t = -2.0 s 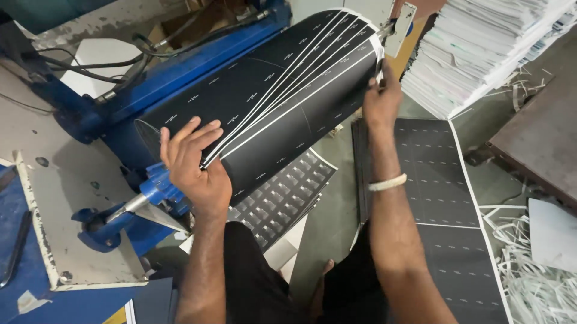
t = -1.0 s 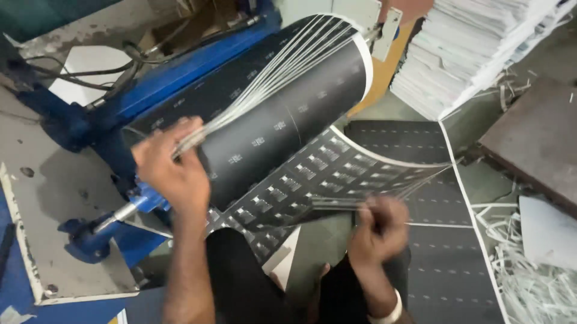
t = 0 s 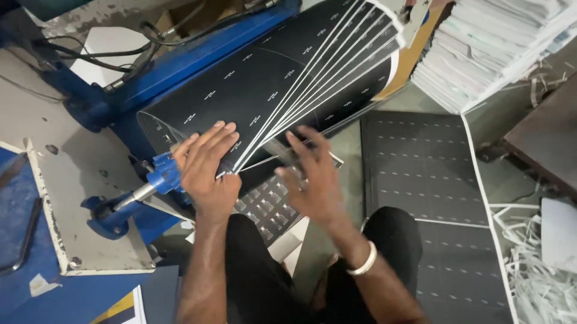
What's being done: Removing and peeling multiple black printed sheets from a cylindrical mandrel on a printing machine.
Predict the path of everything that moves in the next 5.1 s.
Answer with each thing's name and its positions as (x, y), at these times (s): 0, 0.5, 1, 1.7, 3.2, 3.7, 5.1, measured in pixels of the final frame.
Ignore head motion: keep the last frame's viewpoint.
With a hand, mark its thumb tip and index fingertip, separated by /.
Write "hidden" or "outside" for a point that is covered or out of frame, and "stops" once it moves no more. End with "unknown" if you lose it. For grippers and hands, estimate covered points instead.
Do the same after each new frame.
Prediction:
knife with dark handle: (290, 162) (417, 241) (379, 81) (321, 197) (326, 196) (365, 150) (391, 197)
roll of black printed paper: (270, 103) (269, 103) (267, 115) (261, 107) (267, 112) (266, 100) (267, 104)
bunch of black printed sheets: (257, 83) (241, 69) (244, 86) (236, 78) (243, 83) (243, 68) (239, 70)
left hand: (234, 162)/(237, 138) (193, 97)/(191, 92) (209, 156)/(221, 128) (194, 134)/(204, 111) (202, 136)/(213, 115) (221, 131)/(231, 109) (215, 123)/(223, 108)
right hand: (281, 172)/(288, 146) (386, 202)/(389, 202) (373, 89)/(385, 67) (303, 188)/(311, 187) (307, 188)/(318, 186) (355, 149)/(369, 135) (377, 184)/(386, 175)

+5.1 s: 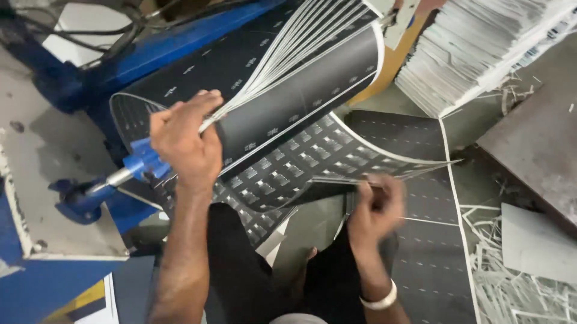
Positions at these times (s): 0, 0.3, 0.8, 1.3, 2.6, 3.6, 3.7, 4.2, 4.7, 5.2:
knife with dark handle: (378, 196) (367, 116) (239, 174) (389, 246) (327, 189) (350, 91) (273, 153) (353, 225) (355, 144) (280, 142)
roll of black printed paper: (257, 99) (260, 106) (253, 96) (266, 81) (261, 98) (258, 99) (258, 99) (255, 100) (260, 105) (252, 100)
bunch of black printed sheets: (230, 63) (233, 74) (233, 71) (235, 16) (236, 59) (232, 68) (240, 67) (230, 42) (237, 67) (233, 69)
left hand: (204, 115)/(213, 100) (199, 122)/(208, 106) (214, 143)/(217, 121) (157, 64)/(157, 50) (183, 101)/(190, 84) (210, 128)/(216, 114) (223, 138)/(225, 118) (155, 77)/(153, 64) (204, 115)/(213, 102) (210, 128)/(215, 110)
right hand: (365, 183)/(374, 175) (362, 121)/(377, 101) (250, 176)/(248, 157) (351, 213)/(360, 214) (305, 181)/(317, 182) (341, 105)/(352, 76) (284, 160)/(288, 129) (332, 204)/(340, 207) (351, 146)/(365, 127) (282, 147)/(286, 115)

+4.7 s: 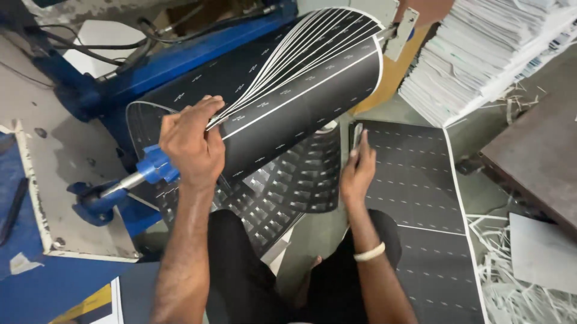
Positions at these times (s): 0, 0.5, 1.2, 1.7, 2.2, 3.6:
knife with dark handle: (356, 146) (284, 144) (451, 281) (288, 274) (372, 98) hidden
roll of black printed paper: (266, 108) (258, 103) (266, 96) (267, 105) (258, 107) (258, 107)
bunch of black printed sheets: (243, 72) (242, 70) (255, 43) (250, 67) (250, 77) (244, 120)
left hand: (212, 118)/(220, 105) (217, 130)/(223, 113) (186, 72)/(185, 65) (204, 101)/(208, 89) (216, 135)/(224, 118) (256, 228)/(257, 208)
right hand: (353, 148)/(366, 129) (286, 148)/(290, 118) (401, 218)/(404, 218) (291, 262)/(274, 261) (365, 102)/(380, 77) (285, 169)/(298, 153)

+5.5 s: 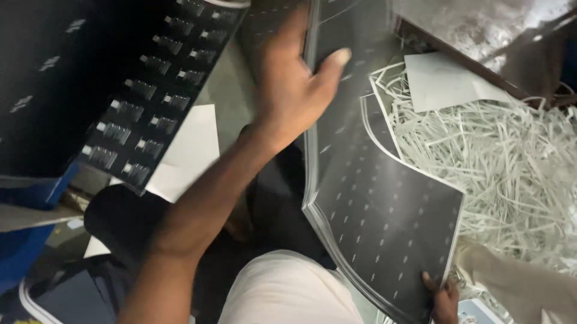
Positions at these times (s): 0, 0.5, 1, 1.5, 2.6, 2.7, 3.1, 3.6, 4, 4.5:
knife with dark handle: hidden (371, 270) (378, 243) (255, 87) (69, 78) (89, 85) (248, 146) (274, 140) (263, 8) outside
roll of black printed paper: (72, 81) (72, 81) (72, 81) (67, 28) (43, 52) (33, 45) (25, 33) outside (29, 17) (17, 24)
bunch of black printed sheets: (370, 171) (366, 109) (347, 135) stops
bunch of black printed sheets: hidden hidden hidden hidden hidden hidden (173, 100) (89, 45) outside outside
left hand: (342, 49)/(334, 8) outside outside (9, 78)/outside outside outside outside (71, 146)/outside (58, 146)/(50, 113) (12, 142)/(34, 115)
right hand: (422, 273)/(426, 265) (383, 239)/(376, 247) (366, 238)/(374, 238) (245, 98)/(258, 68) (92, 128)/(0, 28) (107, 138)/(10, 27) (225, 144)/(225, 143) (254, 144)/(263, 136) (257, 24)/outside outside

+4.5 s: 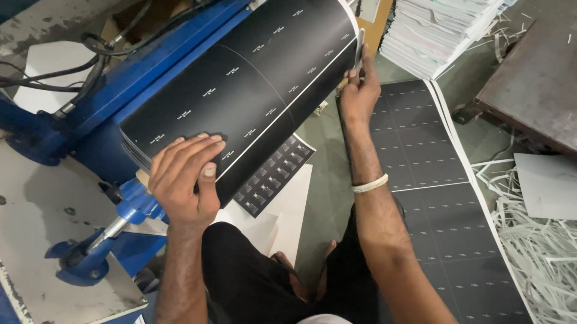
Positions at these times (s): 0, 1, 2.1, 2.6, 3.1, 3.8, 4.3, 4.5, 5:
knife with dark handle: (359, 59) (252, 189) (301, 169) (425, 206) (369, 67) (318, 171) (363, 155) (362, 104) (271, 165)
roll of black printed paper: (245, 101) (245, 101) (252, 99) (263, 96) (265, 103) (263, 91) (258, 101) (257, 94) (264, 100)
bunch of black printed sheets: (239, 86) (215, 94) (228, 79) (252, 73) (256, 78) (247, 66) (250, 81) (249, 76) (254, 81)
left hand: (211, 155)/(221, 143) (138, 168)/(186, 122) (203, 147)/(208, 134) (213, 144)/(227, 133) (218, 144)/(226, 136) (209, 151)/(220, 127) (222, 160)/(234, 144) (226, 167)/(236, 145) (212, 156)/(224, 141)
right hand: (355, 73)/(367, 45) (262, 191)/(225, 184) (287, 164)/(292, 148) (399, 177)/(404, 178) (362, 76)/(375, 52) (295, 174)/(310, 170) (350, 156)/(365, 142) (355, 107)/(369, 89) (280, 167)/(281, 145)

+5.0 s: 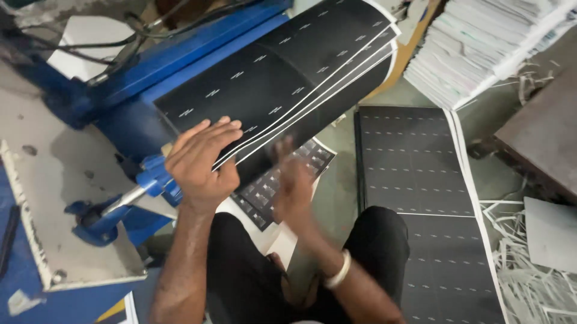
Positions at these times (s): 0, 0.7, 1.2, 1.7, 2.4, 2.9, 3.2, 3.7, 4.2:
knife with dark handle: (278, 162) (404, 232) (397, 71) (286, 159) (370, 148) (358, 86) (283, 159) (432, 266) (383, 95)
roll of black printed paper: (279, 97) (284, 100) (280, 94) (280, 94) (277, 95) (273, 100) (273, 100) (273, 99) (262, 109)
bunch of black printed sheets: (272, 76) (268, 61) (271, 73) (266, 74) (269, 75) (254, 77) (267, 79) (254, 54) (249, 87)
left hand: (222, 144)/(235, 131) (202, 106)/(210, 100) (226, 149)/(240, 131) (233, 151)/(240, 131) (232, 149)/(248, 134) (220, 141)/(231, 127) (240, 152)/(240, 131) (184, 95)/(189, 87) (210, 152)/(224, 130)
right hand: (286, 165)/(290, 144) (378, 202)/(384, 201) (386, 82)/(404, 59) (282, 173)/(288, 145) (365, 147)/(379, 132) (360, 97)/(364, 72) (275, 168)/(279, 140) (394, 217)/(399, 214) (375, 99)/(389, 78)

